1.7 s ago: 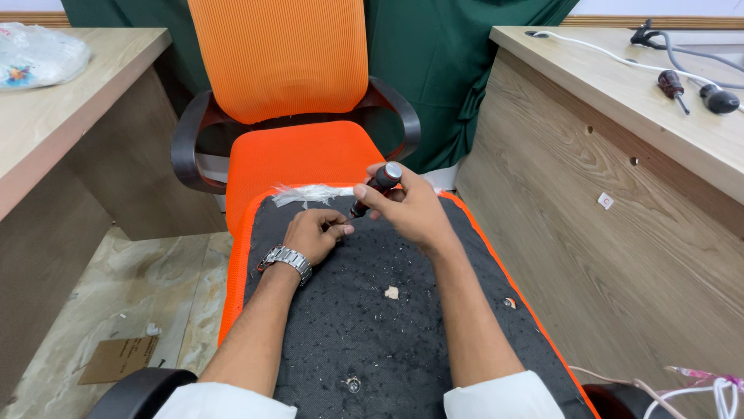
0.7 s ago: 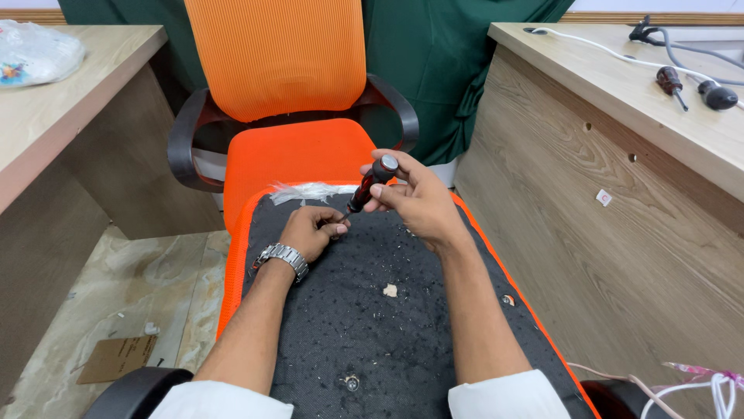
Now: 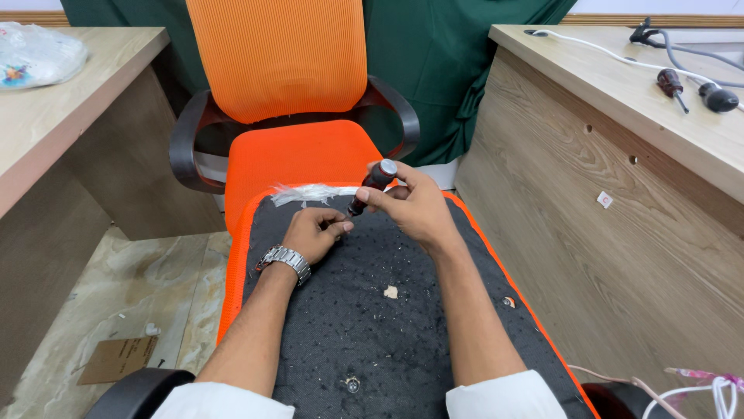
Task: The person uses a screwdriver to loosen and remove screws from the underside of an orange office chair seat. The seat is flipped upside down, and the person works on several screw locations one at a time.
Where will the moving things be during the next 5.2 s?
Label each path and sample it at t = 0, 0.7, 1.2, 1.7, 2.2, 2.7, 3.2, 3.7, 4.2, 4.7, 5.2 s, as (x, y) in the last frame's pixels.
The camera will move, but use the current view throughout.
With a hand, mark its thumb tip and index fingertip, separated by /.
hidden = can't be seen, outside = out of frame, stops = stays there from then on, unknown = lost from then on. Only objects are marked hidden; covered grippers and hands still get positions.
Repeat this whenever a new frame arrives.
right hand: (362, 194)/(366, 174) (364, 194)/(378, 185) (363, 196)/(372, 179) (363, 194)/(381, 173) (372, 189)/(388, 156) (375, 187)/(381, 147) (373, 185)/(378, 160) (365, 181)/(375, 174) (356, 189)/(375, 180) (361, 190)/(382, 183) (359, 190)/(380, 186)

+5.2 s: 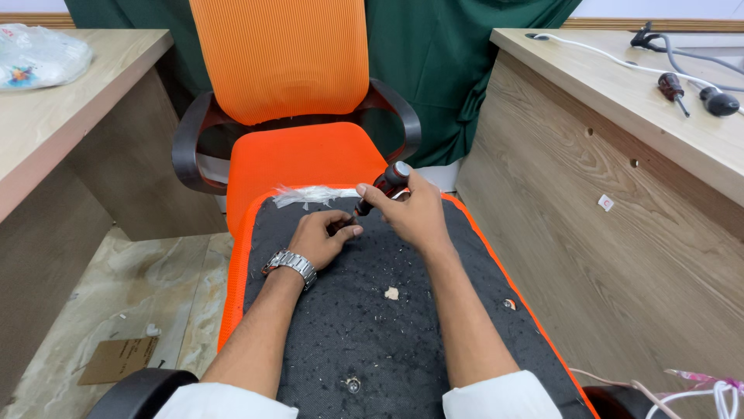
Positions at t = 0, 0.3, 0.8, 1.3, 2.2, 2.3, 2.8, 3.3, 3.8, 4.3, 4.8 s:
right hand: (362, 192)/(382, 188) (370, 191)/(379, 159) (367, 194)/(379, 159) (366, 188)/(382, 172) (368, 192)/(384, 164) (367, 191)/(382, 162) (376, 195)/(382, 158) (373, 190)/(379, 168) (368, 192)/(384, 180) (369, 185)/(378, 174) (364, 182)/(373, 170)

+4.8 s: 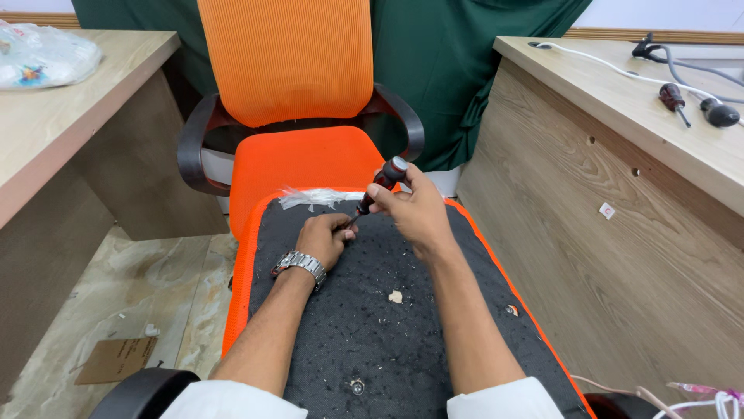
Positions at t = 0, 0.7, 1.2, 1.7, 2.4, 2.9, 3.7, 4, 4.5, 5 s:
right hand: (370, 185)/(378, 174) (369, 192)/(376, 177) (365, 193)/(377, 179) (375, 187)/(389, 168) (374, 186)/(383, 164) (368, 191)/(388, 177) (375, 187)/(386, 167) (375, 188)/(381, 156) (372, 189)/(385, 171) (374, 193)/(387, 180)

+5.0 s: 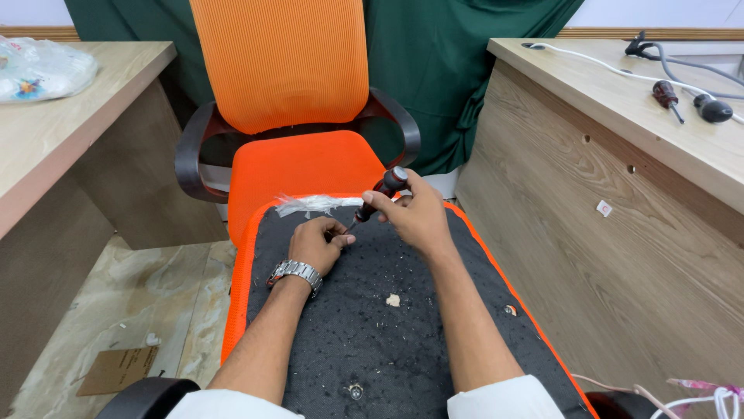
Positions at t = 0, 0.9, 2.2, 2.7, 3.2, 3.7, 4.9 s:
right hand: (370, 199)/(383, 186) (375, 198)/(381, 180) (374, 196)/(376, 171) (366, 197)/(373, 183) (363, 206)/(380, 190) (366, 196)/(377, 179) (368, 200)/(381, 189)

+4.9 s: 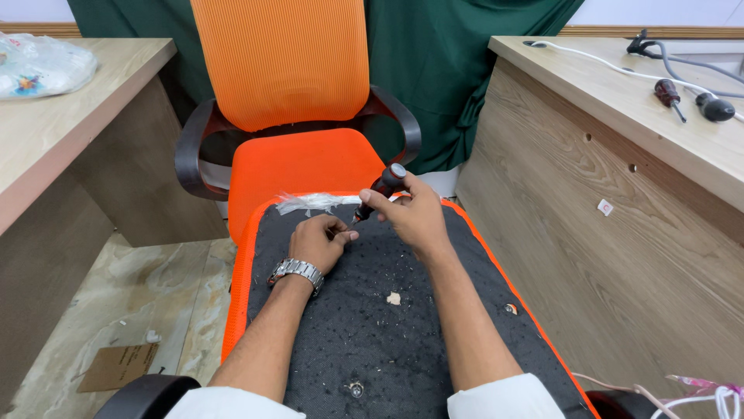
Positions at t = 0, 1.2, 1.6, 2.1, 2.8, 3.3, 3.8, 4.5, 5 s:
right hand: (366, 197)/(379, 185) (366, 195)/(374, 171) (367, 197)/(370, 172) (367, 195)/(371, 173) (372, 191)/(385, 161) (372, 184)/(377, 166) (364, 193)/(381, 176) (369, 189)/(380, 167) (367, 198)/(373, 182)

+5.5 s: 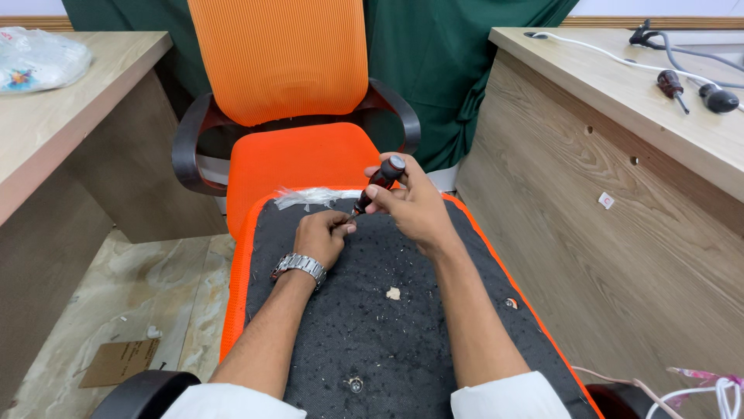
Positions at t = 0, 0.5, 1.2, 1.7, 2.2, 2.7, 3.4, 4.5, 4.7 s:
right hand: (365, 180)/(379, 157) (369, 185)/(377, 157) (371, 186)/(379, 171) (374, 184)/(379, 157) (370, 185)/(377, 157) (369, 186)/(375, 165) (368, 187)/(379, 160) (370, 185)/(381, 179) (371, 186)/(381, 152)

